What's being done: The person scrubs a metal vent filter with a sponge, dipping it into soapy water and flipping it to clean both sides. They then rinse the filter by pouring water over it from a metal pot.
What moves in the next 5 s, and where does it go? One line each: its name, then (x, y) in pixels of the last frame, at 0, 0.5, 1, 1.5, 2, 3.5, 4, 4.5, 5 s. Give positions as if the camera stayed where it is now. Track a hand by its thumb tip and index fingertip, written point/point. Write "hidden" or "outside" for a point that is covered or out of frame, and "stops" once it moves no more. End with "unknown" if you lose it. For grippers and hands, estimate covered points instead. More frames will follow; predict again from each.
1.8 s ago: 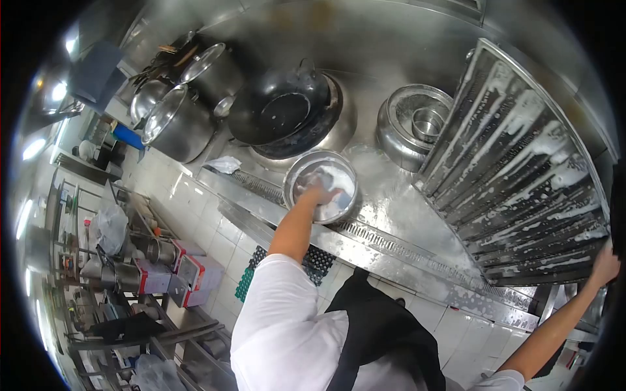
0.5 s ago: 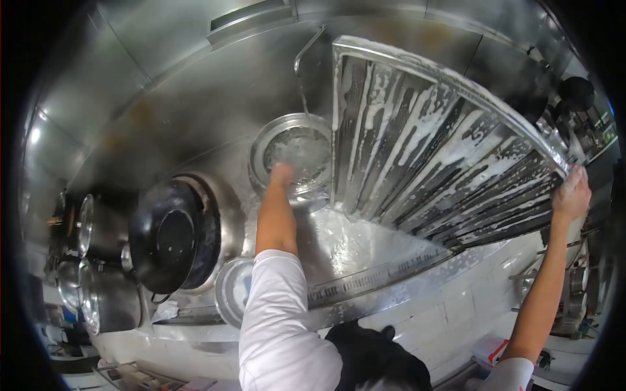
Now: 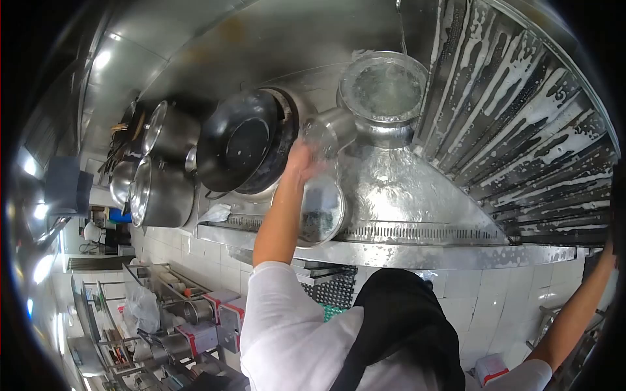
metal baffle vent filter: (523, 132) (517, 132) (504, 118) (527, 139) (527, 134) (525, 145) (527, 133) (544, 154) (571, 188)
small steel pot: (330, 132) (339, 90) (386, 88) (334, 119) (331, 134) (299, 166) (404, 94) stops
left hand: (317, 137)/(319, 128) (325, 90)/(324, 83) (380, 94)/(381, 84) (324, 133)/(326, 122) (312, 136)/(316, 128) (289, 167)/(291, 159) (348, 110)/(345, 108) (322, 198)/(319, 189) unknown

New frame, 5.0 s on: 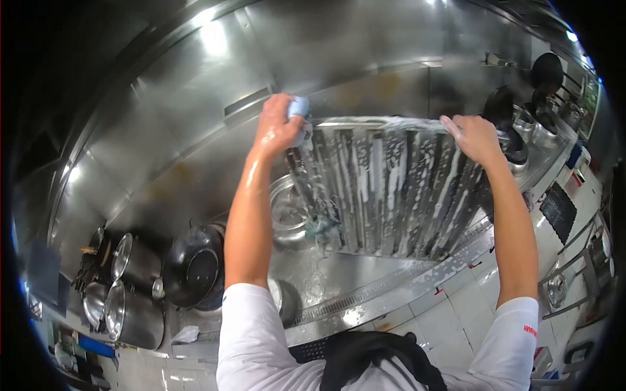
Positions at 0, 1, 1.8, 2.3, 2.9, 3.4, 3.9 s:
metal baffle vent filter: (383, 186) (406, 173) (407, 171) (408, 175) (405, 175) (402, 180) (401, 180)
light blue and green sponge: (298, 109) (415, 202) (425, 241) (464, 173) (462, 169) (449, 142) (429, 134)
dark green scouring pad: (321, 231) (337, 278) stops
left hand: (295, 114)/(293, 95) (406, 212)/(423, 206) (420, 254)/(434, 246) (457, 193)/(468, 177) (463, 188)/(472, 174) (451, 154)/(458, 143) (429, 150)/(436, 141)
right hand: (447, 118)/(458, 128) (439, 116)/(439, 117) (434, 111)/(434, 113) (429, 113)/(433, 114) (424, 124)/(439, 123) (423, 114)/(435, 119) (423, 118)/(439, 119)

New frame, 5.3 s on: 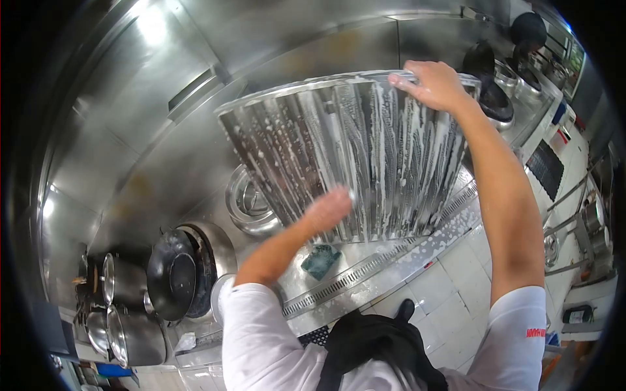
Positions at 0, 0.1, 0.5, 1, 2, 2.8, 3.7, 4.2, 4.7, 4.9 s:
metal baffle vent filter: (352, 156) (353, 157) (334, 153) (329, 156) (337, 161) (342, 164) (229, 286) (208, 339) (243, 320) (300, 267)
light blue and green sponge: (345, 197) (346, 223) (286, 138) (228, 138) (179, 187) (230, 293) (276, 303) (232, 333) (204, 351) (217, 327)
dark green scouring pad: (320, 261) (320, 261) (320, 261) (320, 261) (320, 261) (240, 273) (232, 371) stops
left hand: (338, 206)/(347, 199) (340, 220)/(350, 214) (296, 144)/(283, 135) (240, 134)/(234, 137) (174, 182)/(168, 177) (245, 292)/(237, 288) (331, 310)/(276, 298) (274, 371)/(256, 365) (208, 358)/(198, 353) (206, 332)/(195, 332)
right hand: (389, 81)/(412, 77) (394, 78)/(417, 77) (384, 78)/(408, 75) (379, 82)/(409, 77) (455, 86)/(470, 81) (471, 89)/(465, 79) (145, 127)/(202, 44) (157, 353)/(123, 306) (220, 254)/(218, 201) (243, 177)/(266, 134)

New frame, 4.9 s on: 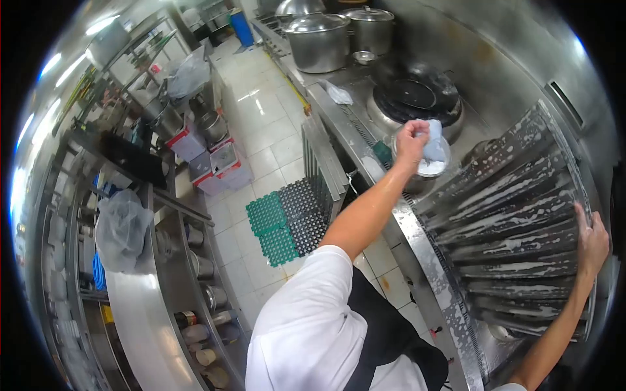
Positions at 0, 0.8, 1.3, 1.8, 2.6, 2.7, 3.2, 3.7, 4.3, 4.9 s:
metal baffle vent filter: (514, 230) (540, 246) (543, 251) (545, 249) (548, 251) (548, 252) (556, 282) (551, 283) (538, 261) (538, 253)
light blue and green sponge: (433, 143) (399, 159) (571, 171) (576, 160) (578, 177) (580, 170) (588, 193) (591, 234) hidden (580, 342)
left hand: (425, 131)/(423, 119) (404, 163)/(405, 160) (559, 164)/(578, 168) (569, 163)/(580, 155) (581, 172)/(579, 166) (580, 173)/(580, 164) (592, 199)/(593, 192) (588, 244)/(596, 236) (582, 336)/(586, 323) unknown
right hand: (580, 200)/(590, 212) (579, 216)/(586, 243) (582, 219)/(587, 245) (582, 217)/(587, 243) (582, 218)/(588, 243) (587, 230)/(589, 253) unknown

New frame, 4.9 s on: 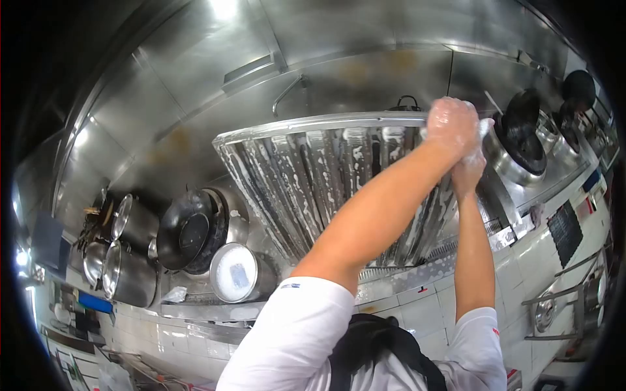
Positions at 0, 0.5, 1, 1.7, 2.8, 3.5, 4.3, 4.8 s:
metal baffle vent filter: (347, 191) (330, 194) (311, 196) (327, 192) (339, 193) (348, 179) (354, 176) (351, 182)
light blue and green sponge: (480, 130) (233, 139) (230, 143) (296, 251) (275, 162) (302, 246) (319, 226) (325, 242)
left hand: (479, 121)/(455, 120) (225, 120)/(225, 125) (235, 144)/(218, 138) (296, 248)/(294, 248) (285, 188)/(288, 178) (305, 256)/(309, 247) (320, 234)/(329, 228) (331, 247)/(335, 244)
right hand: (471, 137)/(467, 134) (463, 106)/(467, 100) (292, 111)/(312, 114) (319, 104)/(341, 110) (329, 100)/(349, 109) (329, 110)/(330, 108) (336, 100)/(347, 108) (346, 104)/(357, 104)

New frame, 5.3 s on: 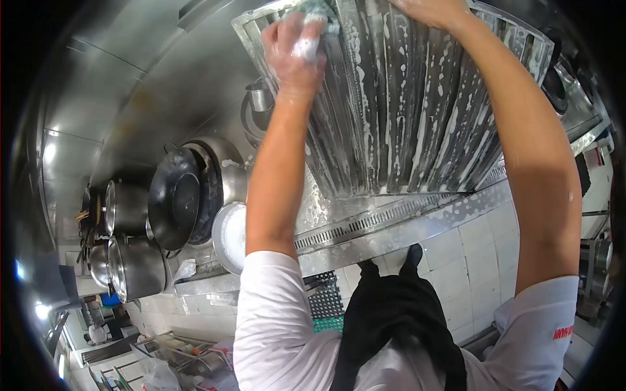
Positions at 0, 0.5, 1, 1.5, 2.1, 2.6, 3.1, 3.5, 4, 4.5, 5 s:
metal baffle vent filter: (401, 103) (405, 97) (441, 86) (462, 113) (452, 107) (452, 105) (448, 100) (462, 92) (422, 96) (430, 92) (467, 84)
light blue and green sponge: (317, 22) (343, 100) (377, 176) (367, 159) (413, 9) (394, 127) (387, 164) (381, 187) (395, 139) (418, 20) (430, 132)
left hand: (318, 40)/(331, 24) (340, 124)/(354, 110) (378, 182)/(383, 175) (368, 169)/(372, 159) (413, 29)/(421, 16) (398, 137)/(400, 127) (401, 172)/(401, 158) (377, 189)/(378, 181) (254, 233)/(249, 226) (388, 31)/(424, 13) (418, 135)/(438, 127)
right hand: outside outside outside outside/(437, 3) outside/(434, 4) outside/(434, 0) outside/(428, 3) (432, 8)/(457, 9) (481, 8)/(498, 13) (518, 18)/(514, 21) (522, 23)/(519, 25)

